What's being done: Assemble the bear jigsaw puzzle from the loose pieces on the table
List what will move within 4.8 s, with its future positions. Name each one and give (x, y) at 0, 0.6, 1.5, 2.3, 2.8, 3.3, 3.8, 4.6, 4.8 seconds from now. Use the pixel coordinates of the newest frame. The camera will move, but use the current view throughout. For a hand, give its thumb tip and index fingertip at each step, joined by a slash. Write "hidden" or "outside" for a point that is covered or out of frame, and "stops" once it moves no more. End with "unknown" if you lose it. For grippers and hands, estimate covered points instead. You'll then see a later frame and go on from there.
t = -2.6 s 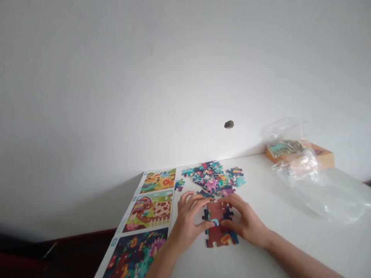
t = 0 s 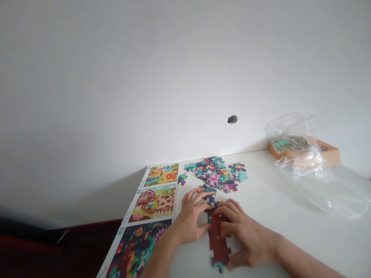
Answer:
left hand: (207, 227)/(214, 212) (207, 229)/(213, 213) (201, 196)/(203, 189) (200, 194)/(203, 193) (204, 197)/(208, 187) (202, 196)/(205, 185) (205, 200)/(209, 185) (206, 203)/(212, 191) (206, 203)/(213, 193)
right hand: (232, 276)/(223, 244) (229, 274)/(220, 249) (222, 192)/(216, 187) (222, 194)/(216, 185) (216, 203)/(208, 188) (225, 187)/(224, 176) (224, 188)/(223, 175) (218, 191)/(214, 179) (216, 195)/(210, 181)

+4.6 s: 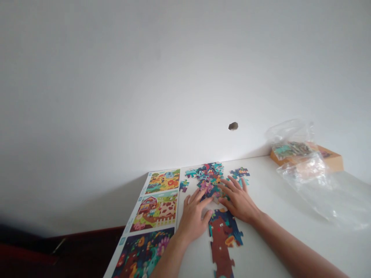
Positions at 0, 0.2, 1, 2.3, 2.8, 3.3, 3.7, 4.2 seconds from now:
pile of loose puzzle pieces: (213, 179) (213, 179) (215, 179) (220, 183) (220, 182) (220, 182) (221, 182) (226, 179)
left hand: (208, 211)/(214, 198) (208, 211)/(215, 201) (209, 210)/(214, 197) (209, 208)/(208, 193) (210, 209)/(209, 193) (212, 212)/(215, 197) stops
right hand: (220, 198)/(216, 186) (218, 203)/(213, 188) (205, 179)/(202, 173) (220, 179)/(217, 174) (216, 183)/(213, 177) (218, 184)/(215, 177) (215, 187)/(214, 179) (223, 193)/(221, 182)

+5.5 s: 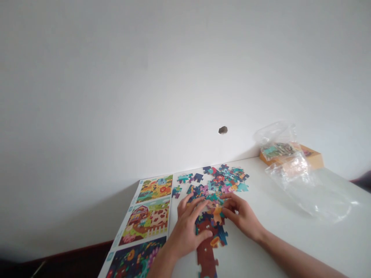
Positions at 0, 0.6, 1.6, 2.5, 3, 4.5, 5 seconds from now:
yellow saxophone puzzle piece: (216, 212) (212, 214) (214, 216) (219, 230) (220, 239) (220, 258) (220, 258)
left hand: (206, 232)/(208, 203) (206, 226)/(206, 209) (211, 234)/(207, 204) (202, 239)/(209, 225) (202, 243)/(210, 222) unknown
right hand: (222, 209)/(221, 200) (221, 226)/(213, 206) (222, 229)/(216, 210) (227, 246)/(224, 225) (230, 257)/(222, 233) outside/(222, 251) outside/(222, 250)

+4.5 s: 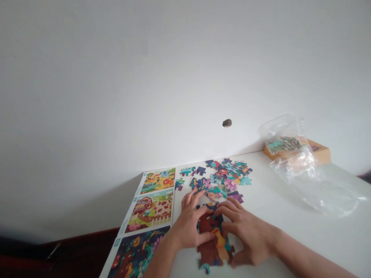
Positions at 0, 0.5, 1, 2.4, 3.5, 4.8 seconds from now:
yellow saxophone puzzle piece: (223, 247) (223, 247) (223, 249) (222, 248) (224, 255) (224, 255)
right hand: (238, 267)/(225, 240) (239, 266)/(225, 240) (238, 271)/(221, 249) (234, 257)/(217, 240) (231, 208)/(227, 207) (229, 220)/(217, 213)

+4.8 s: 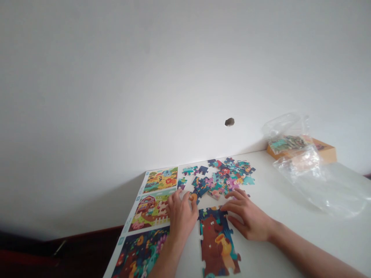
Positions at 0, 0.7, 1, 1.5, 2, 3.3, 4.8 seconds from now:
navy puzzle piece with orange circle: (193, 198) (193, 199) (194, 200) (192, 190) (215, 208) (218, 210) (219, 209)
left hand: (191, 201)/(190, 194) (194, 202)/(191, 197) (195, 203)/(191, 197) (192, 195)/(189, 187) (215, 211)/(213, 199) (205, 207)/(209, 209) (209, 221)/(218, 216)
right hand: (232, 220)/(219, 212) (233, 222)/(222, 219) (231, 232)/(218, 213) (228, 223)/(218, 207) (225, 212)/(219, 205) (228, 205)/(229, 206) (227, 205)/(221, 199)

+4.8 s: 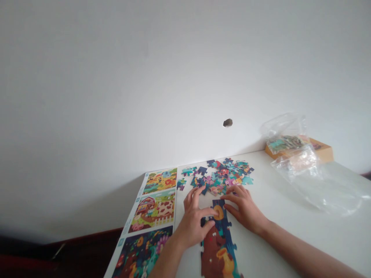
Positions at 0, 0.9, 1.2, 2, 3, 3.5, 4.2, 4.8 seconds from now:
left hand: (209, 221)/(217, 216) (207, 221)/(220, 218) (208, 222)/(220, 218) (209, 224)/(221, 219) (215, 234)/(215, 212) (215, 235)/(218, 212) (217, 237)/(219, 214) (211, 219)/(214, 206)
right hand: (226, 205)/(221, 199) (226, 206)/(220, 201) (226, 205)/(220, 201) (226, 205)/(219, 201) (227, 218)/(219, 218) (224, 219)/(219, 220) (235, 193)/(230, 195) (235, 196)/(231, 198)

